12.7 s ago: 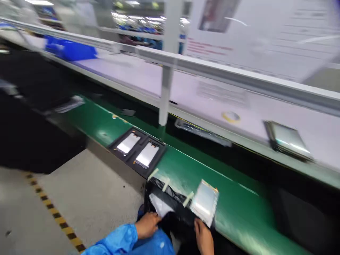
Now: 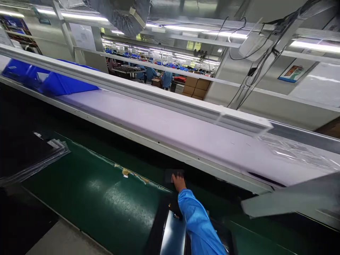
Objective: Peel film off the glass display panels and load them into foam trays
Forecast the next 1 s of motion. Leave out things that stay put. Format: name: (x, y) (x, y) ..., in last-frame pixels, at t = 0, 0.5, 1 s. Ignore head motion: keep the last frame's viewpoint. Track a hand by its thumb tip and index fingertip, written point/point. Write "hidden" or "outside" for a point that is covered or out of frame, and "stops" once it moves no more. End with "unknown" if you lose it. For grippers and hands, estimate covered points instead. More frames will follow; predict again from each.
dark glossy display panel: (174, 176) (173, 197) (173, 228)

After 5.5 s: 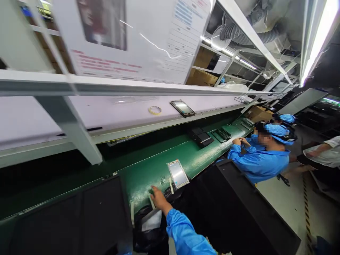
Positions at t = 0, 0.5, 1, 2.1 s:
film-covered glass panel: (178, 174) (178, 173) (178, 172) (166, 223)
right hand: (152, 196)/(151, 187) (182, 184)/(176, 179) (182, 183)/(175, 179) (171, 251)/(171, 241)

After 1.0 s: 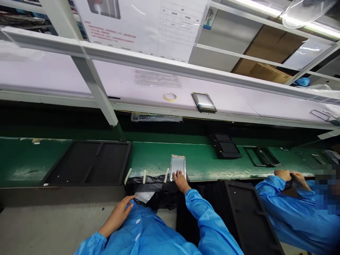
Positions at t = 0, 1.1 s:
film-covered glass panel: (178, 167) (134, 190)
left hand: (132, 205)/(136, 198) (133, 182)/(146, 187)
right hand: (179, 180)/(173, 173) (130, 216)/(136, 210)

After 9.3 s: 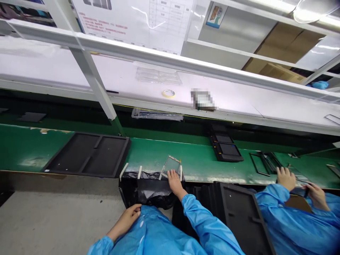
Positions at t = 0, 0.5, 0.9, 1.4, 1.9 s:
film-covered glass panel: (171, 168) (157, 180) (149, 183) (132, 188) (126, 189)
left hand: (142, 207)/(143, 203) (152, 174)/(159, 174) (141, 177)/(154, 179) (117, 199)/(134, 181) (111, 189)/(130, 180)
right hand: (173, 179)/(168, 172) (154, 204)/(154, 190) (143, 205)/(145, 204) (130, 199)/(129, 201) (120, 203)/(120, 204)

